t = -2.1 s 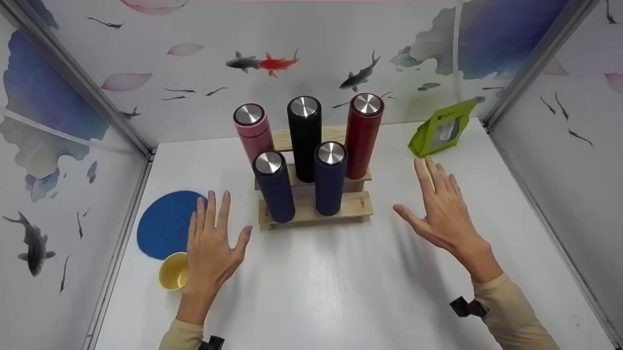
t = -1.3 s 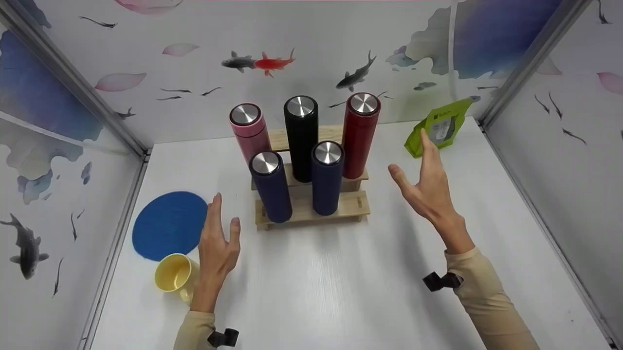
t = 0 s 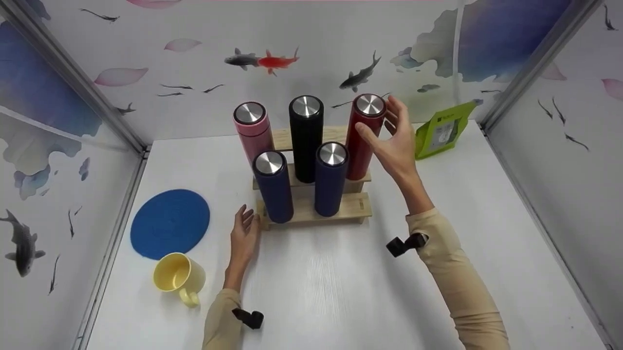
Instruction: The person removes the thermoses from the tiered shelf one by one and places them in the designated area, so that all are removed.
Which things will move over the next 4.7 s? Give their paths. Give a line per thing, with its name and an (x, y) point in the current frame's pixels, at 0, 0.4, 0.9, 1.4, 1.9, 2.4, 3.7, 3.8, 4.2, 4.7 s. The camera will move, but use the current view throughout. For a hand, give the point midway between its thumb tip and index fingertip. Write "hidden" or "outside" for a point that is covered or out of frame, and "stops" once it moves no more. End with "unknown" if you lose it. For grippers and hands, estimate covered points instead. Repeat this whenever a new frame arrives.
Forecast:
red thermos: (362, 139) (363, 139) (362, 139) (372, 138) (394, 135) (425, 125) (488, 138) (487, 141) (484, 153) (481, 161)
right hand: (378, 112) (372, 108) (369, 109) (381, 109) (406, 102) (442, 92) (512, 105) (512, 108) (507, 123) (504, 133)

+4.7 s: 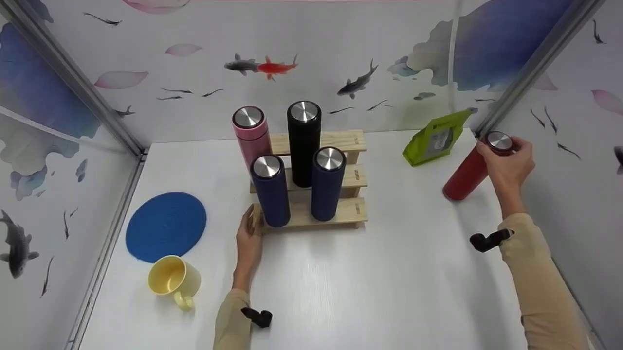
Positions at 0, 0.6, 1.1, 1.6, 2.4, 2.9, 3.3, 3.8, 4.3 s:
right hand: (498, 141) (493, 144) (499, 133) (479, 124) (427, 118) (390, 116) (363, 114) (334, 112) (313, 114)

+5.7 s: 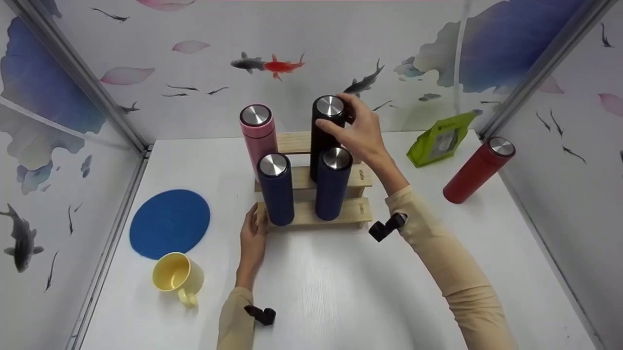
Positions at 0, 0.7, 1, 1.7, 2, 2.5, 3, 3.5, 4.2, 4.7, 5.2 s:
black thermos: (325, 140) (358, 141) (371, 142) (403, 141) (416, 142) (432, 150) (443, 160) (442, 169) (444, 172) (444, 173) (449, 175)
right hand: (330, 112) (364, 112) (377, 113) (414, 111) (428, 111) (444, 120) (455, 132) (456, 142) (456, 148) (460, 144) (446, 126)

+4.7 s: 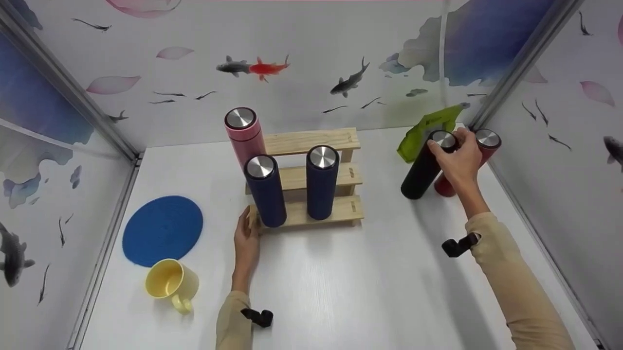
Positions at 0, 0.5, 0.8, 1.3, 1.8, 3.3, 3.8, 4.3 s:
right hand: (447, 138) (431, 120) (409, 119) (381, 114) (351, 113) (264, 110) (248, 122) (251, 122)

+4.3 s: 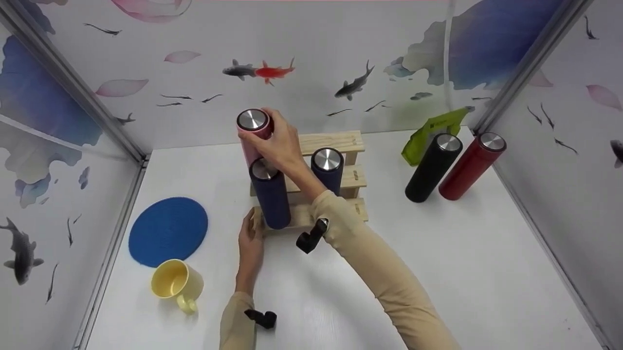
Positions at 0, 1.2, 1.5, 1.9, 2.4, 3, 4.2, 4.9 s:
pink thermos: (255, 148) (294, 145) (302, 144) (317, 142) (337, 142) (360, 143) (402, 155) (392, 170)
right hand: (257, 124) (292, 115) (304, 114) (320, 113) (340, 115) (366, 114) (411, 127) (402, 145)

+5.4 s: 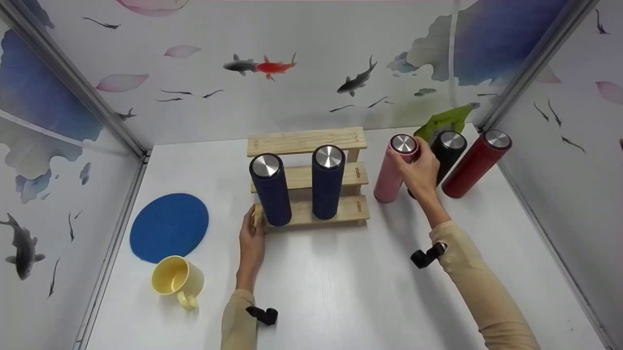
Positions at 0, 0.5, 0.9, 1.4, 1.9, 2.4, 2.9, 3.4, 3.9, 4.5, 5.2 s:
navy blue thermos: (327, 183) (327, 183) (327, 183) (327, 183) (327, 183) (327, 183) (327, 183) (327, 183) (330, 186) (346, 190) (370, 195)
right hand: (405, 146) (407, 147) (409, 142) (405, 139) (382, 150) (351, 159) (333, 161) (331, 164) (335, 168) (352, 170) (380, 176)

